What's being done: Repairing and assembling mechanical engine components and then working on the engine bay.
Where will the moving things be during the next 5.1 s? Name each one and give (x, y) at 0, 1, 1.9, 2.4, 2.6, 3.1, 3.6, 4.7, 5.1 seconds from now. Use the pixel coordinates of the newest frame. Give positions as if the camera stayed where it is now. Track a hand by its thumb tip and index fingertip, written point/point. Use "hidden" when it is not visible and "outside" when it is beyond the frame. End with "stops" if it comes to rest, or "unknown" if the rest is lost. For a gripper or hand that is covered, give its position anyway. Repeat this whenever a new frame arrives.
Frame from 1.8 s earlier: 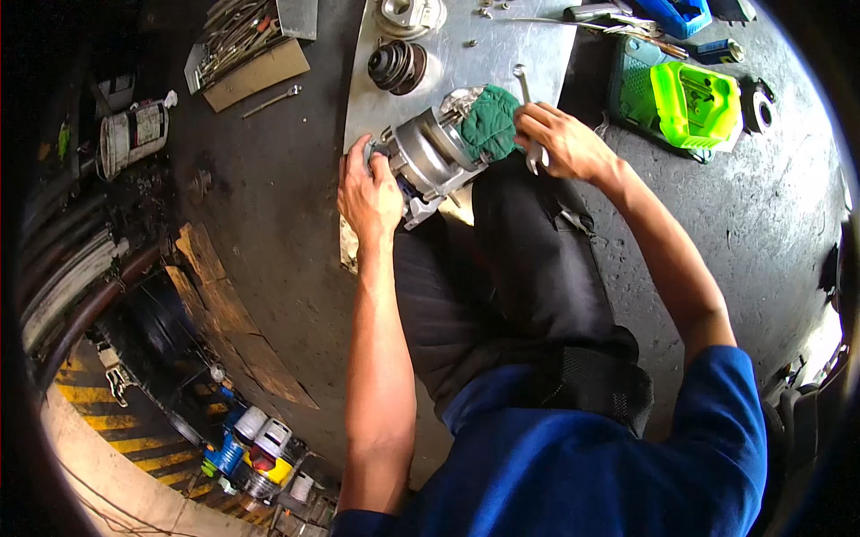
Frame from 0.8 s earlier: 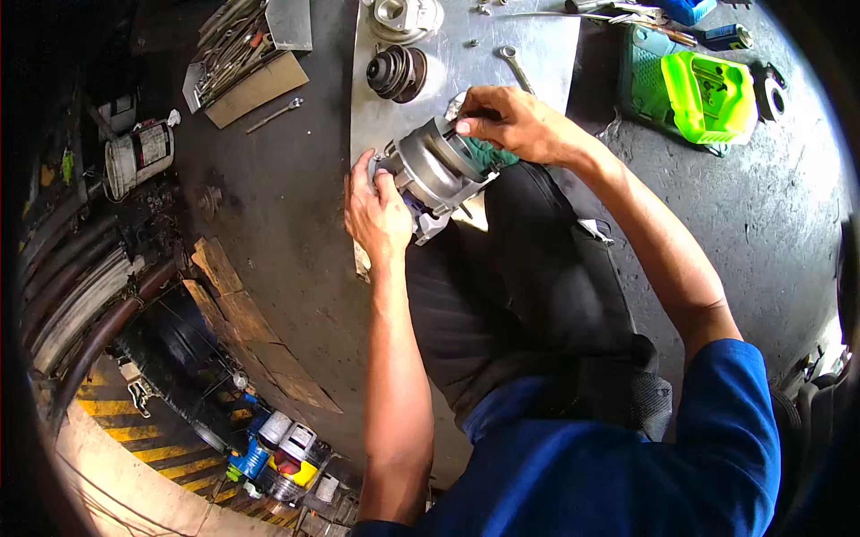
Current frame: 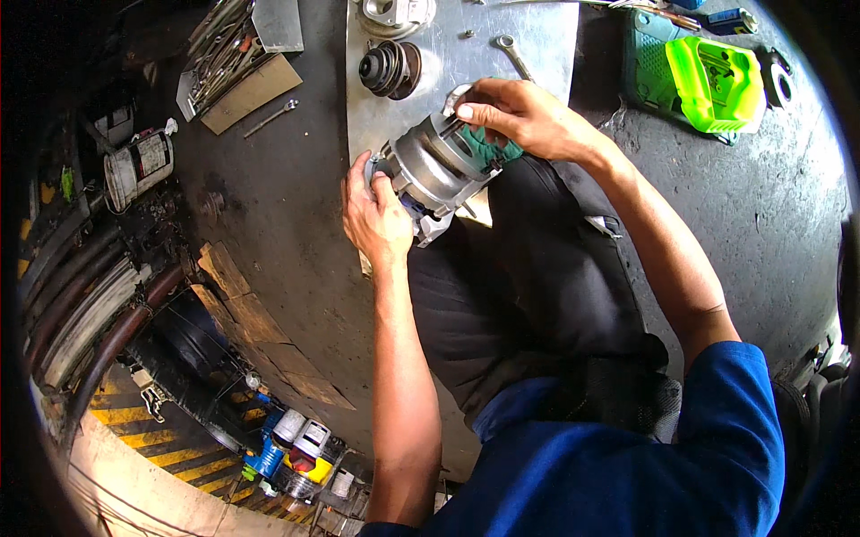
small round metal nut: hidden (459, 120) (502, 114) (495, 121) (494, 124) (511, 101) (507, 82) stops
right hand: (472, 123)/(466, 118) (468, 120)/(459, 109) (519, 118)/(491, 102) (512, 129)/(488, 111) (506, 133)/(487, 115) (507, 106)/(501, 86) (468, 120)/(468, 124) (470, 108)/(462, 109) (509, 86)/(493, 97)

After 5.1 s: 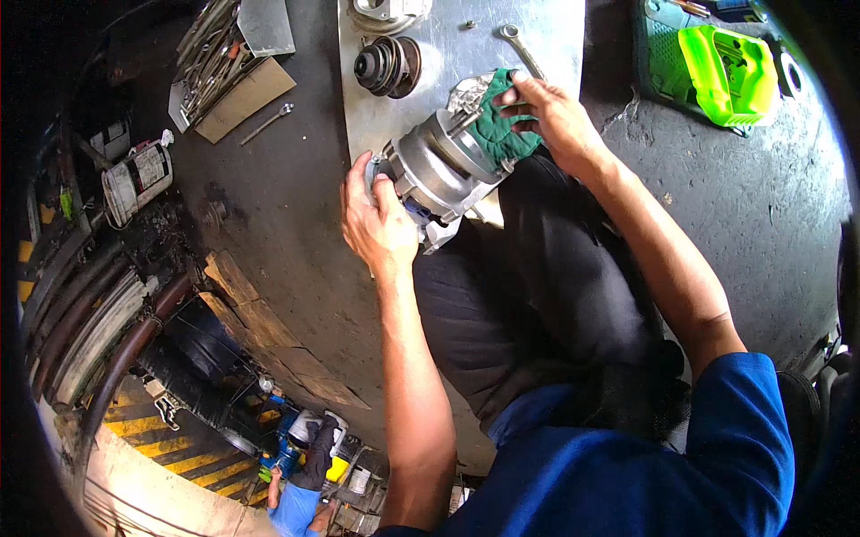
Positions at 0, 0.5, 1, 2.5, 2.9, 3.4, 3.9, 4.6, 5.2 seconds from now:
silver turbocharger housing assembly: (433, 172) (437, 171) (431, 163) (463, 235) (479, 236) (478, 235) (476, 231) (470, 220) (461, 205)
left hand: (379, 175)/(367, 155) (378, 174)/(368, 154) (350, 160)/(360, 145) (399, 223)/(380, 186) (425, 225)/(390, 188) (427, 222)/(397, 182) (431, 220)/(405, 183) (406, 208)/(433, 193) (421, 188)/(448, 179)
right hand: (516, 79)/(499, 92) (470, 137)/(474, 129) (466, 120)/(460, 120) (524, 192)/(487, 217) (542, 196)/(506, 211) (548, 207)/(510, 210) (555, 204)/(519, 214) (518, 232)/(551, 177) (492, 211)/(534, 160)

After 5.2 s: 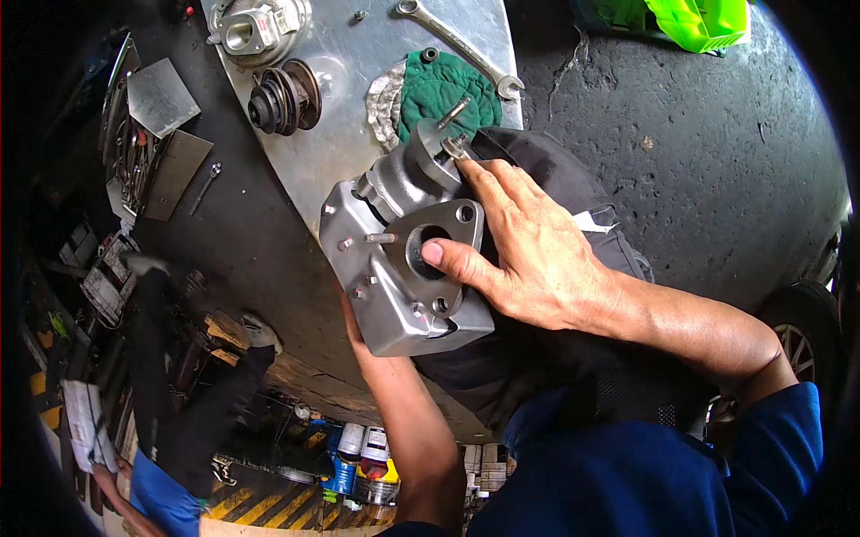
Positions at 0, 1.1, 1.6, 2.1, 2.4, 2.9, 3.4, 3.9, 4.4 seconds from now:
silver turbocharger housing assembly: (407, 242) (392, 235) (377, 219) (373, 214) (367, 221) (367, 208) (380, 208) (383, 204) (387, 204)
left hand: (361, 231)/(390, 204) (361, 203)/(377, 178) (356, 182)/(370, 165) (365, 189)/(372, 173) (316, 259)/(310, 236) (404, 226)/(329, 216) (431, 226)/(321, 219) (432, 207)/(326, 206) (419, 202)/(314, 218)
right hand: (435, 258)/(475, 162) (380, 237)/(448, 163) (356, 197)/(429, 149) (357, 183)/(431, 146) (368, 182)/(436, 144) (463, 183)/(463, 148) (653, 243)/(646, 226) (654, 243)/(634, 216) (648, 203)/(632, 182)

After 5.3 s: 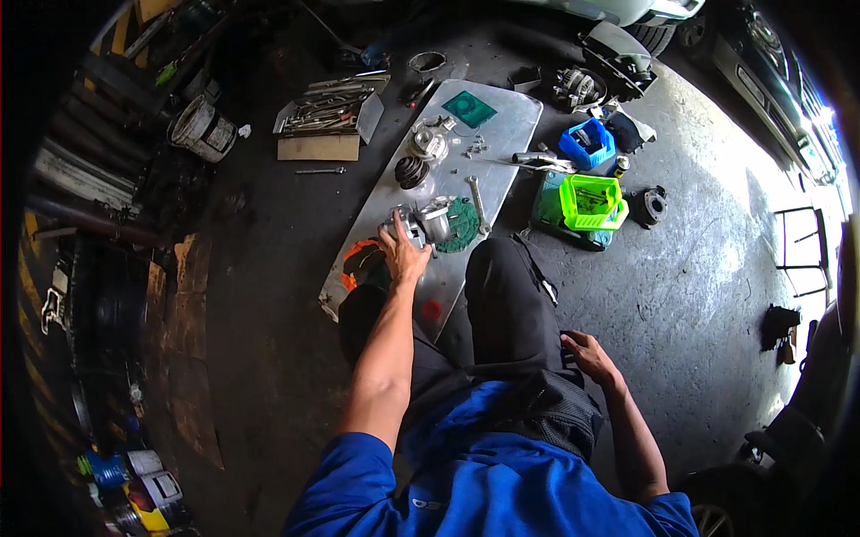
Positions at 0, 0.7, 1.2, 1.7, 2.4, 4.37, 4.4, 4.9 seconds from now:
silver turbocharger housing assembly: (425, 226) (417, 232) (416, 227) (416, 215) (418, 205) stops
left hand: (427, 247)/(394, 210) (432, 256)/(381, 239) (423, 244)/(375, 222) (414, 218)/(371, 194) (412, 192)/(372, 182) (405, 190)/(364, 190) stops
right hand: (562, 335)/(560, 336) (547, 304)/(557, 297) (552, 282)/(560, 287) (497, 230)/(504, 233) (486, 218)/(489, 212) (469, 213)/(459, 210) (471, 213)/(461, 210) (467, 210)/(466, 207)

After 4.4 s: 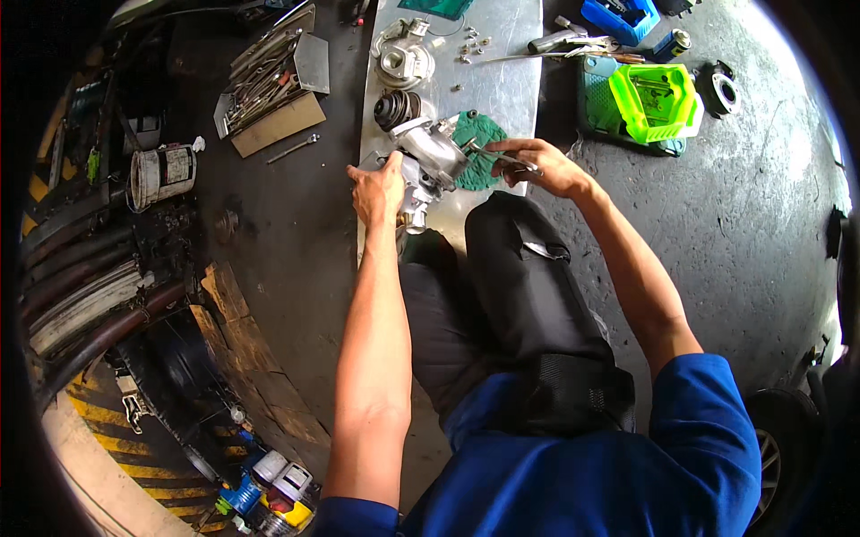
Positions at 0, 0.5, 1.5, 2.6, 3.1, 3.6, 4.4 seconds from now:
large combination wrench: (509, 160) (510, 164) (502, 157) (503, 175) (461, 119) (484, 114) (508, 182)
right hand: (502, 161)/(486, 152) (495, 161)/(492, 149) (483, 150)/(490, 153) (497, 181)/(487, 157) (454, 116)/(466, 119) (476, 116)/(482, 118) (512, 192)/(493, 165)

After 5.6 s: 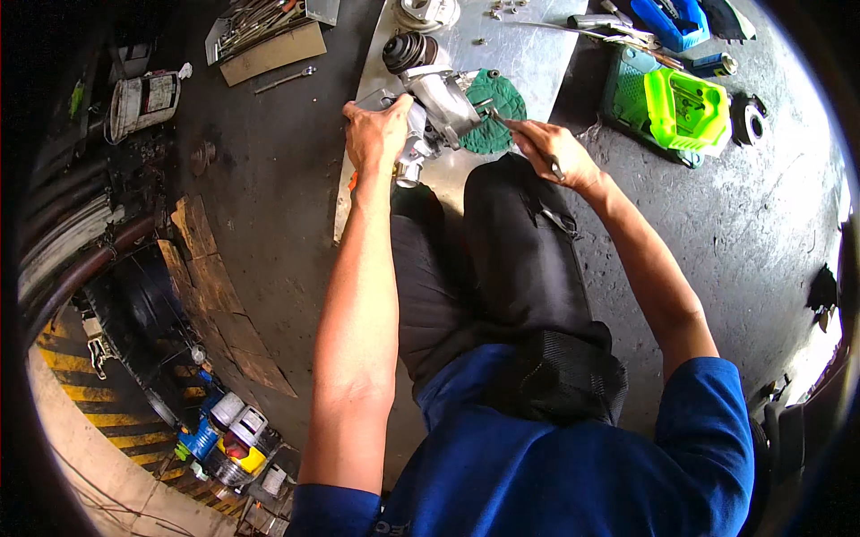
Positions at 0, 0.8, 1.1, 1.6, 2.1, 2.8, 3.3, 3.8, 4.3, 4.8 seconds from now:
large combination wrench: (527, 141) (520, 130) (486, 75) (524, 103) (522, 146) (482, 75) (526, 139) (521, 144) (482, 73) (482, 73)
left hand: (406, 100)/(351, 112) (406, 96)/(352, 108) (415, 113)/(354, 117) (411, 106)/(354, 116) (408, 96)/(352, 107) (423, 119)/(358, 120) (411, 107)/(354, 114) (406, 91)/(352, 103) (418, 112)/(354, 114) (414, 109)/(355, 115)
right hand: (519, 139)/(512, 124) (508, 124)/(509, 119) (473, 76)/(486, 90) (514, 95)/(513, 104) (514, 149)/(505, 128) (470, 69)/(479, 84) (517, 137)/(513, 126) (514, 146)/(504, 125) (467, 68)/(480, 86) (449, 50)/(472, 71)

